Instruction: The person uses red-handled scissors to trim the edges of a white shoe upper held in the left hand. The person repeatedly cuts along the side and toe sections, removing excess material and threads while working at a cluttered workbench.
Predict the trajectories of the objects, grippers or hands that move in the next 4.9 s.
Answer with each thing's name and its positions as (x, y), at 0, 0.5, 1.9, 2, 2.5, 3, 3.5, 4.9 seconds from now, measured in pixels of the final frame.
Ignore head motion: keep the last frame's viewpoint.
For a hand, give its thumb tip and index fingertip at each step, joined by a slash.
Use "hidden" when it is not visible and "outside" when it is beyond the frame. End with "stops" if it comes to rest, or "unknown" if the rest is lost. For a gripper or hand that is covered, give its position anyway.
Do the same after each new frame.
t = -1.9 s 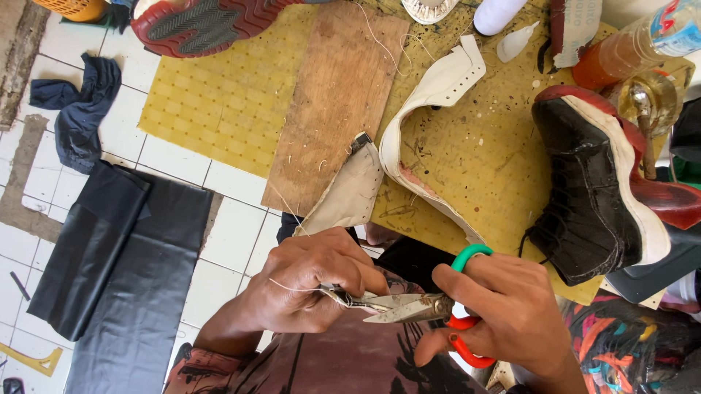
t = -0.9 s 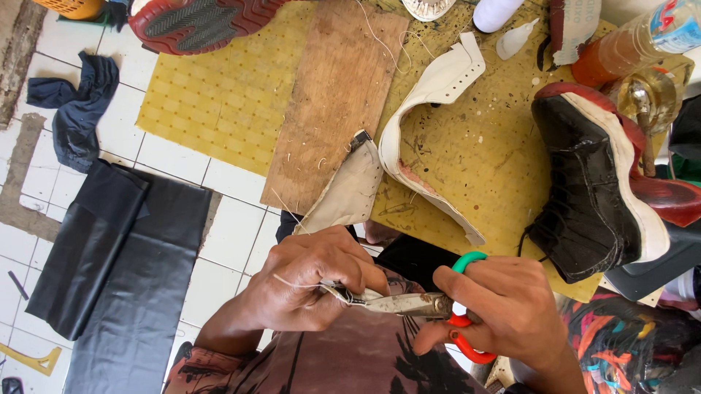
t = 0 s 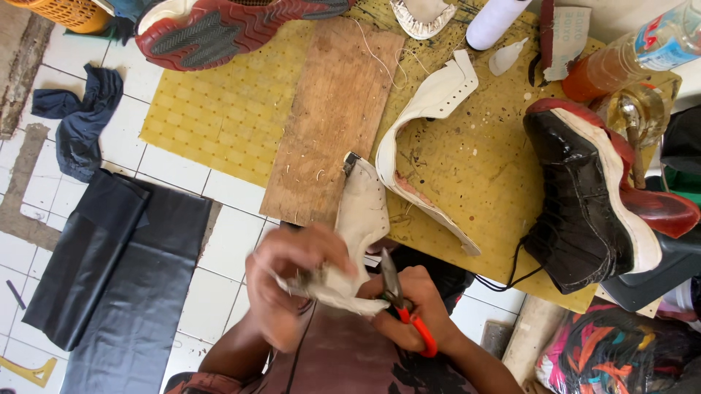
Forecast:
scissors with red and green handles: (399, 302) (410, 318) (388, 325) (388, 325) (387, 318) (444, 259) (473, 275) (418, 319)
white shoe upper with padded heel: (350, 252) (354, 249) (337, 280) (338, 280) (339, 279) (351, 290) (366, 255) (294, 215)
left hand: (301, 352)/(319, 271) (348, 204)/(346, 201) (313, 189)/(294, 190) (311, 189)/(292, 195) (314, 188)/(294, 205) (327, 247)/(326, 243) (402, 310)/(409, 313) (378, 270)/(363, 257)
right hand: (371, 317)/(361, 311) (381, 326)/(366, 316) (355, 335)/(355, 331) (354, 333)/(354, 331) (353, 329)/(355, 326) (431, 286)/(397, 257) (418, 310)/(417, 278) (427, 368)/(391, 313)

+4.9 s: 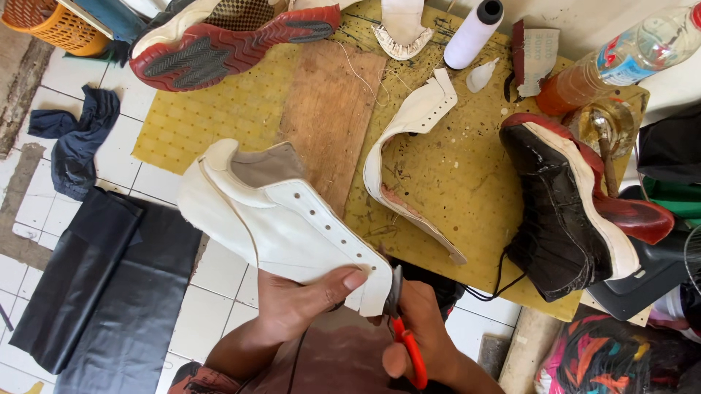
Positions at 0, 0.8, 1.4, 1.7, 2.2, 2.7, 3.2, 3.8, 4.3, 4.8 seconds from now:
white shoe upper with padded heel: (279, 224) (283, 225) (283, 221) (280, 218) (292, 222) (296, 225) (293, 229) (294, 224) (302, 229) (304, 230)
left hand: (361, 277)/(347, 265) (358, 279)/(333, 240) (355, 278)/(335, 236) (352, 277)/(332, 224) (358, 281)/(339, 231) (360, 289)/(346, 237) (358, 289)/(344, 236) (358, 273)/(350, 227) (370, 277)/(351, 201) (370, 278)/(348, 204)
right hand: (403, 369)/(375, 320) (398, 361)/(392, 328) (401, 358)/(376, 316) (399, 353)/(379, 319) (405, 359)/(381, 322) (410, 367)/(367, 317) (400, 366)/(376, 326) (389, 351)/(386, 325) (397, 356)/(388, 321) (392, 347)/(396, 326)

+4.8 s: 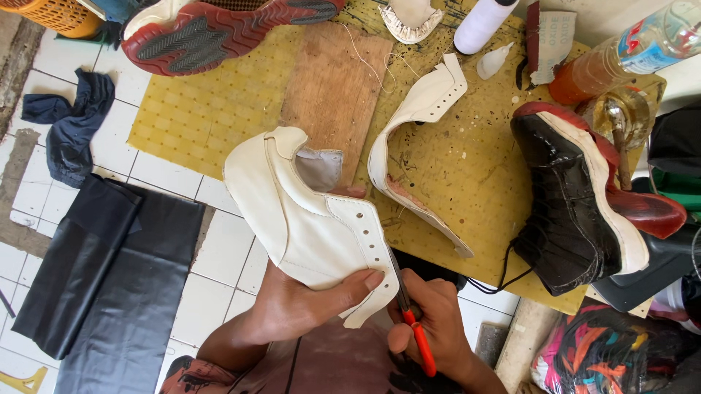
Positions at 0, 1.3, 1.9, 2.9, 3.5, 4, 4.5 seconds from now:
scissors with red and green handles: (407, 311) (405, 313) (400, 311) (413, 304) (415, 301) (393, 317) (396, 320)
white shoe upper with padded heel: (309, 225) (292, 229) (290, 240) (287, 239) (289, 229) (282, 226) (280, 229)
left hand: (378, 276)/(355, 198) (350, 275)/(338, 222) (348, 295)/(354, 273) (353, 290)/(338, 240) (358, 271)/(337, 239) (357, 260)/(348, 271) (356, 264)/(342, 255)
right hand: (401, 346)/(402, 322) (379, 372)/(386, 285) (362, 370)/(388, 290) (397, 341)/(387, 282) (382, 317)/(382, 302) (399, 356)/(356, 306) (401, 362)/(365, 312)

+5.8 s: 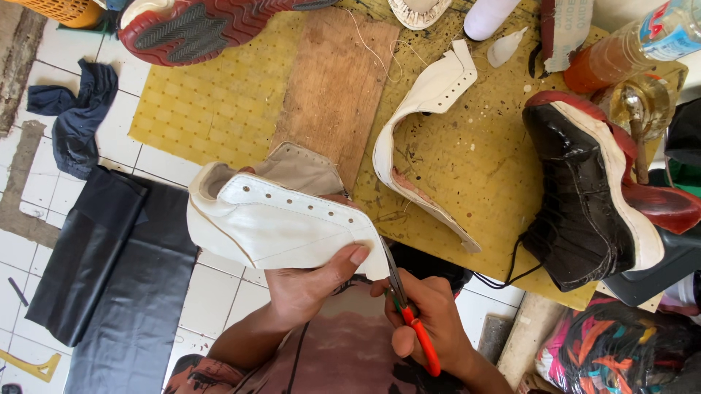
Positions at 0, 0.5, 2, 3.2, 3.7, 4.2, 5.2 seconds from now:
scissors with red and green handles: (405, 309) (402, 307) (402, 303) (451, 252) (430, 264) (422, 262) (407, 267)
white shoe upper with padded heel: (280, 224) (279, 225) (280, 226) (316, 204) (322, 199) (329, 193) (342, 188)
left hand: (364, 249)/(347, 225) (364, 251)/(343, 223) (369, 250)/(354, 216) (287, 211)/(286, 166) (348, 230)/(318, 179) (360, 246)/(323, 180) (370, 233)/(331, 190)
right hand: (406, 348)/(377, 304) (410, 347)/(374, 305) (406, 340)/(373, 300) (413, 261)/(421, 253) (389, 268)/(397, 271) (382, 262)/(399, 309) (370, 265)/(369, 289)

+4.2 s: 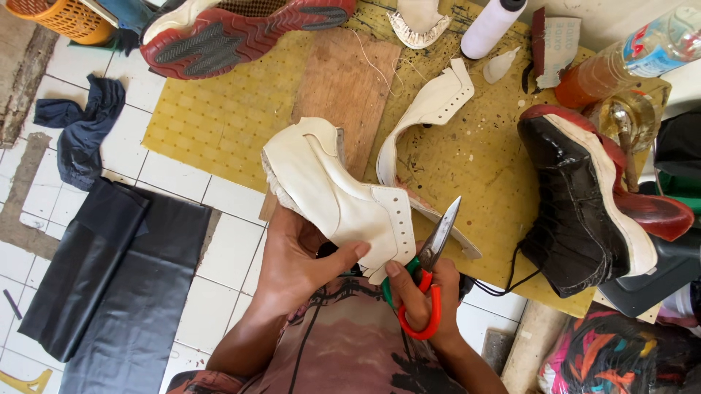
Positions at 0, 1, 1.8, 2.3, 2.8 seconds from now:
scissors with red and green handles: (425, 266) (412, 271) (398, 270) (400, 281) (461, 290)
white shoe upper with padded heel: (337, 199) (349, 194) (336, 192) (318, 206) (310, 214)
left hand: (367, 248)/(332, 186) (377, 236)/(339, 196) (359, 209)/(349, 193) (295, 201)/(304, 185) (324, 261)/(308, 249)
right hand: (387, 267)/(403, 312) (376, 269)/(374, 292) (362, 272)/(369, 291) (365, 283)/(373, 282) (417, 284)/(444, 258)

